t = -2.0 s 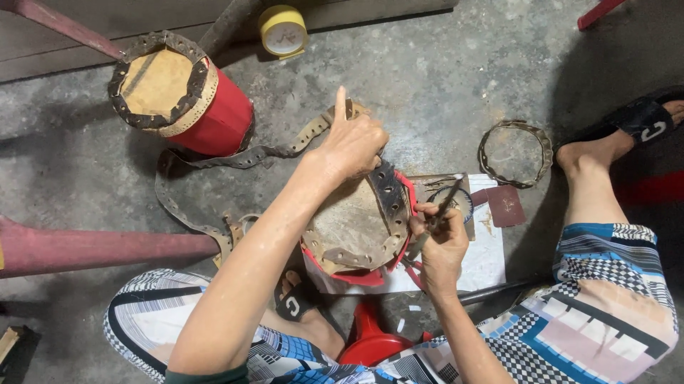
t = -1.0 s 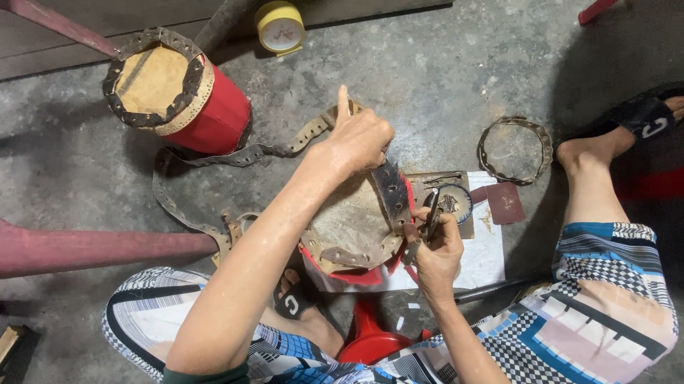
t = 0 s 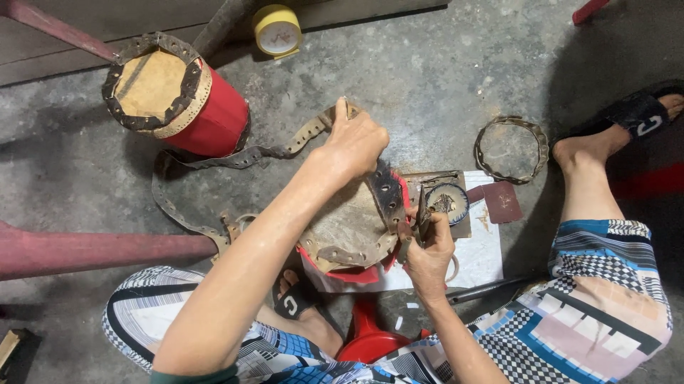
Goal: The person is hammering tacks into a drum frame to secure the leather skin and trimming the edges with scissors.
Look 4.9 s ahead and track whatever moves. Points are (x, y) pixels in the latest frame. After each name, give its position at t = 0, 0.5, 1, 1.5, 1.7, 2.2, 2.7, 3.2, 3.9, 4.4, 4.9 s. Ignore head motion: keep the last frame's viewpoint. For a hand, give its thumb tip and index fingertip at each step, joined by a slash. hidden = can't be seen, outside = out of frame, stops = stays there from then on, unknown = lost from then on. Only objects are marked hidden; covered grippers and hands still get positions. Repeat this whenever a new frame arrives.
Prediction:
large metal scissors: (419, 220) (410, 219) (407, 219) (420, 219) (445, 213) (455, 204) (448, 206) (437, 206) (425, 214) stops
left hand: (366, 157)/(370, 151) (351, 181)/(345, 182) (354, 180)/(346, 171) (390, 147)/(392, 142) (366, 143)/(372, 134) (366, 167)/(375, 156) (360, 153)/(368, 146) (370, 157)/(375, 146) (371, 158)/(371, 149) (372, 168)/(371, 150) (375, 166)/(373, 146)
right hand: (396, 226)/(413, 219) (392, 225)/(409, 225) (391, 224)/(408, 223) (395, 221)/(411, 214) (413, 218)/(424, 213) (415, 214)/(432, 208) (412, 213)/(430, 207) (403, 216)/(423, 207) (394, 219)/(414, 210) stops

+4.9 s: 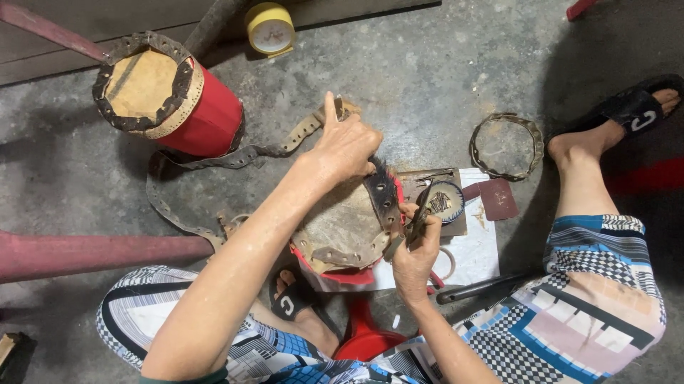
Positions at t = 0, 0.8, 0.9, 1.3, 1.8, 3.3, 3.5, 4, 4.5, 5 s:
large metal scissors: (416, 217) (416, 216) (416, 216) (416, 217) (416, 219) (411, 279) (412, 264) (408, 242) stops
long perforated leather strip: (255, 150) (257, 151) (257, 150) (256, 151) (256, 152) (252, 162) stops
left hand: (369, 166)/(366, 146) (369, 163)/(370, 144) (369, 162)/(370, 144) (370, 163)/(372, 146) (367, 161)/(371, 147) (368, 165)/(368, 160) (374, 175)/(375, 166) (371, 183)/(373, 160) (378, 184)/(378, 161) (383, 192)/(381, 167)
right hand: (389, 218)/(406, 212) (389, 218)/(407, 212) (389, 218)/(407, 213) (391, 218)/(408, 212) (390, 219)/(406, 213) (413, 315)/(392, 280) (403, 298)/(392, 264) (398, 270)/(386, 242) (407, 273)/(385, 250) (394, 251)/(396, 273)

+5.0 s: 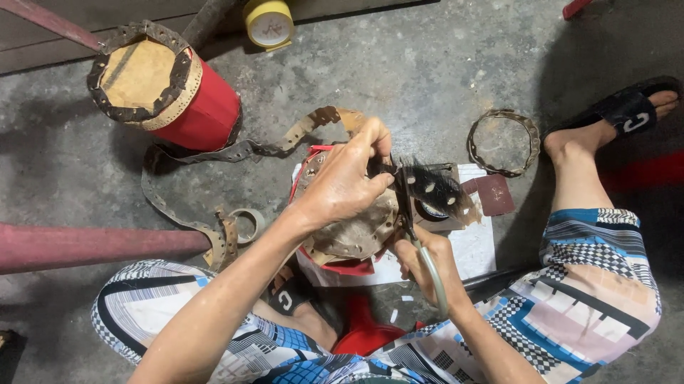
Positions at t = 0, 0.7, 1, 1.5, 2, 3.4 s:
large metal scissors: (413, 233) (410, 231) (410, 232) (413, 236) (412, 232) (499, 221)
long perforated leather strip: (253, 147) (252, 145) (254, 144) (253, 145) (250, 141) (239, 146)
left hand: (388, 179)/(387, 154) (388, 183)/(384, 153) (387, 187)/(385, 158) (392, 190)/(389, 161) (392, 201)/(391, 168) (216, 185)/(220, 162)
right hand: (397, 239)/(398, 262) (395, 245)/(397, 246) (398, 244)/(397, 249) (391, 236)/(406, 266) (391, 250)/(393, 247) (487, 233)/(495, 237)

